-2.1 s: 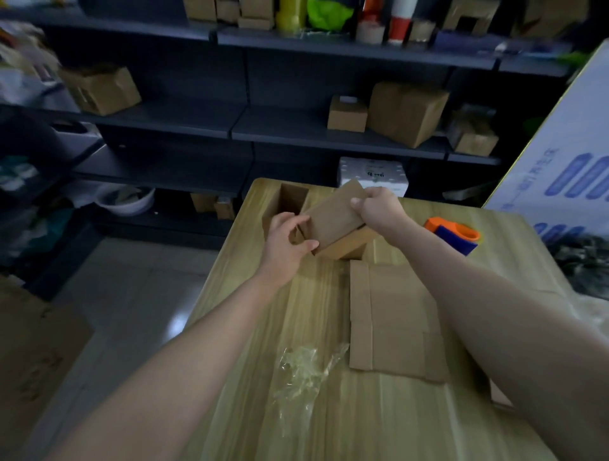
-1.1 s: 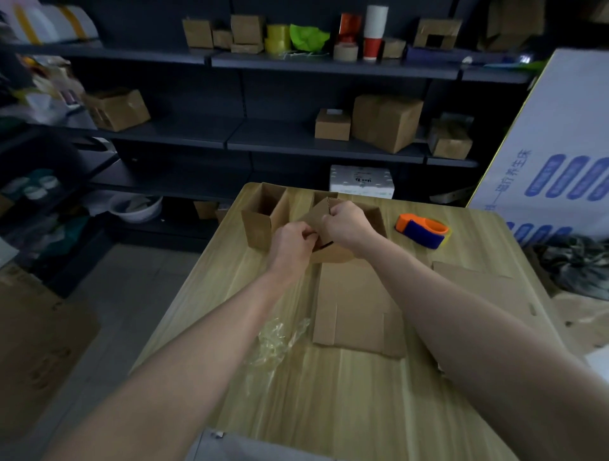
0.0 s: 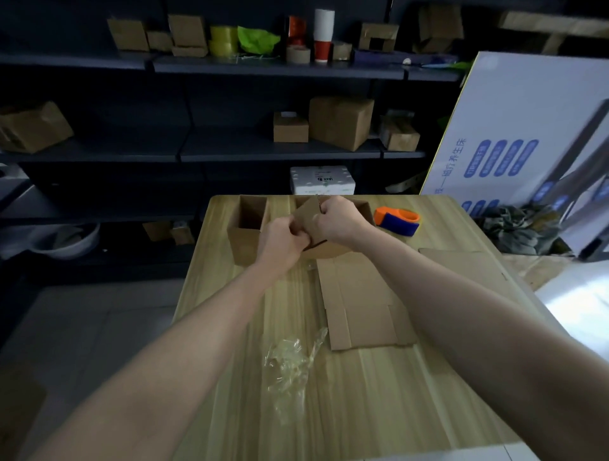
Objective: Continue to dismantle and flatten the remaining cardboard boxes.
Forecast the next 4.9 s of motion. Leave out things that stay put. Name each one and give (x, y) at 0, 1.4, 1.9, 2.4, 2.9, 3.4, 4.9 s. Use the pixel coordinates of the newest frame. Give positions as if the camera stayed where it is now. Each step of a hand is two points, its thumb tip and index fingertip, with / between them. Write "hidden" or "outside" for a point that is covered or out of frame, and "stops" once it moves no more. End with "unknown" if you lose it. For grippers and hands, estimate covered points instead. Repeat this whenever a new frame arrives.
small brown cardboard box: (328, 231) hidden (310, 292) (338, 277) (379, 263) (359, 270) (307, 267)
strip of clear tape: hidden hidden (300, 261) (301, 255) (260, 292) (302, 343) hidden
left hand: (304, 233)/(303, 234) (304, 259)/(293, 258) (304, 251)/(303, 260) (281, 247)/(287, 257) (224, 284)/(222, 293) (295, 350)/(296, 353) (283, 243)/(278, 257)

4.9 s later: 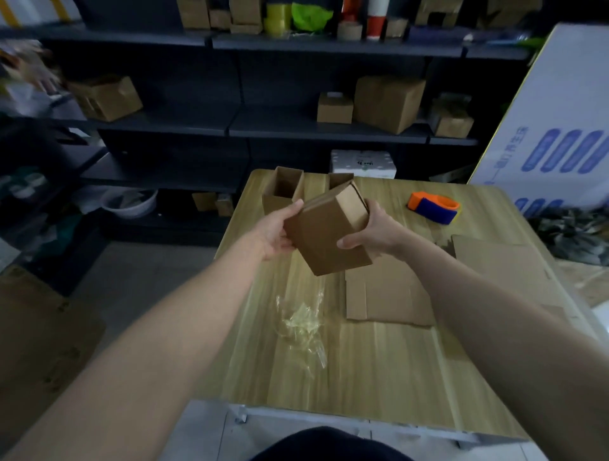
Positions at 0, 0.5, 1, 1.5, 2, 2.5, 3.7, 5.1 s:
small brown cardboard box: (328, 229) (329, 236) (328, 249) (339, 249) (351, 253) (343, 218) (338, 209) (315, 265)
left hand: (308, 203)/(303, 219) (298, 209)/(298, 213) (340, 215)/(321, 198) (333, 218)/(323, 219) (333, 202)/(324, 222) (305, 191)/(308, 211) (290, 208)/(301, 202) (293, 253)/(279, 247)
right hand: (335, 244)/(361, 199) (366, 204)/(361, 220) (346, 207)/(350, 228) (343, 201)/(349, 218) (348, 202)/(356, 218) (356, 221)/(392, 202) (348, 198)/(351, 209) (370, 235)/(368, 233)

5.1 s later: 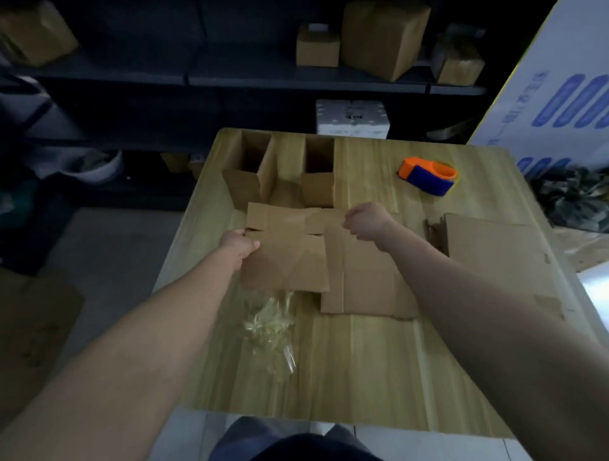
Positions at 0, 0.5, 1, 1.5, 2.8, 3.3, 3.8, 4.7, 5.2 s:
small brown cardboard box: (288, 250) (257, 245) (254, 257) stops
small brown cardboard box: (250, 171) (250, 171) (243, 165) (235, 146) (283, 185) (282, 189) (286, 189) (284, 201) (283, 203)
left hand: (258, 241)/(244, 233) (233, 239)/(219, 238) (207, 210)/(211, 207) (226, 170)/(195, 135) (252, 176)/(260, 173) (248, 181)/(256, 181) (257, 191)/(253, 193) (256, 195)/(260, 195) (261, 199)/(263, 200)
right hand: (346, 224)/(346, 219) (279, 184)/(283, 169) (250, 175)/(249, 168) (259, 117)/(275, 108) (285, 157)/(280, 162) (284, 156)/(276, 157) (290, 162)/(292, 159) (296, 171)/(288, 172) (297, 173)/(298, 174)

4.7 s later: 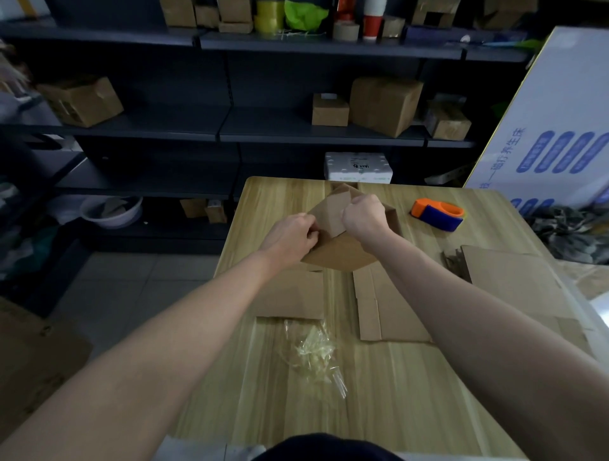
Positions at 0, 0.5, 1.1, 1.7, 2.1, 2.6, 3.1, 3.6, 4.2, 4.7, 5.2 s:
small brown cardboard box: (343, 232) (341, 234) (345, 235) (296, 253) (284, 257) (318, 237) (352, 238) (372, 218) (350, 241) (332, 242) (326, 234)
strip of clear tape: hidden hidden (292, 218) (305, 233) (293, 234) (293, 231) (285, 240) (301, 300) (322, 335) hidden hidden
left hand: (315, 228)/(316, 229) (320, 231)/(322, 232) (275, 212)/(277, 205) (286, 203)/(293, 202) (279, 211)/(279, 206) (291, 233)/(283, 232) (243, 248)/(246, 254) (269, 282)/(275, 285) (318, 334)/(316, 351) (292, 226)/(281, 218) (309, 219)/(291, 213)
right hand: (350, 207)/(348, 208) (352, 209)/(349, 210) (386, 233)/(386, 225) (300, 266)/(315, 195) (298, 279)/(299, 210) (337, 258)/(342, 203) (372, 265)/(388, 218) (385, 246)/(409, 210) (369, 266)/(381, 225) (355, 264)/(362, 216) (337, 240)/(354, 215)

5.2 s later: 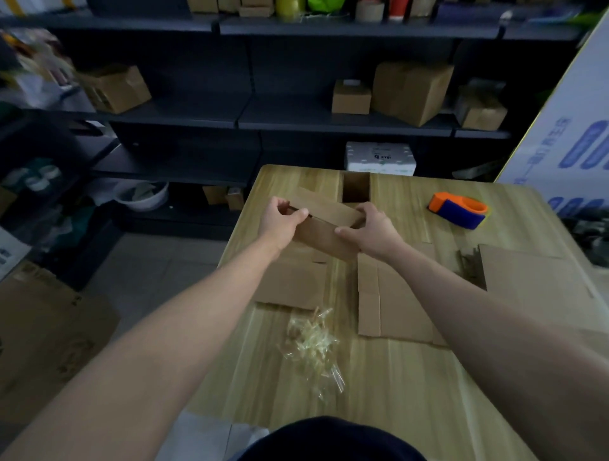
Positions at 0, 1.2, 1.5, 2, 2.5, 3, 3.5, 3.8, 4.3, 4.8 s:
small brown cardboard box: (324, 223) (292, 224) (293, 224) (297, 204) (302, 206) (295, 216) (302, 239) (307, 238) (295, 266) (292, 262)
left hand: (306, 207)/(289, 200) (290, 220)/(267, 210) (286, 213)/(270, 213) (267, 200)/(268, 213) (263, 189)/(265, 207) (280, 172)/(283, 190) (272, 211)/(270, 214) (280, 244)/(275, 239) (265, 262)/(257, 257) (276, 263)/(251, 256)
right hand: (334, 230)/(355, 205) (316, 205)/(312, 199) (315, 203)/(309, 196) (304, 214)/(341, 185) (316, 214)/(344, 200) (308, 226)/(297, 218) (317, 242)/(333, 240) (330, 242)/(336, 238) (355, 240)/(350, 236) (347, 218)/(350, 195)

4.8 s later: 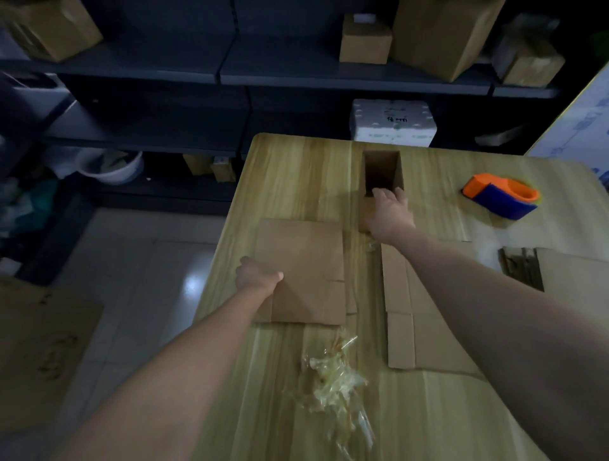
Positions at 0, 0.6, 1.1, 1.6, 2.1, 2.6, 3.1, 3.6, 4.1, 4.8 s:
small brown cardboard box: (301, 271) (301, 285) stops
small narrow brown cardboard box: (383, 185) (471, 182) (595, 296) (457, 407) (493, 410) (595, 417) (554, 440) outside (442, 459) outside
strip of clear tape: hidden hidden hidden (380, 251) (307, 228) (216, 236) (342, 373) (342, 370) hidden hidden
left hand: (281, 274)/(249, 264) (392, 210)/(364, 173) (412, 224)/(398, 227) (384, 241)/(367, 244) (259, 218)/(250, 218) (189, 240)/(197, 230) (341, 390)/(342, 385) (355, 360)/(328, 333) (283, 331)/(279, 331) (322, 253)/(314, 250)
right hand: (373, 218)/(377, 186) (451, 139)/(455, 126) (466, 211)/(534, 150) (373, 292)/(403, 204) (444, 319)/(478, 242) (529, 332)/(563, 264) (479, 325)/(508, 249) (442, 332)/(454, 258) (405, 328)/(416, 251) (355, 311)/(395, 236)

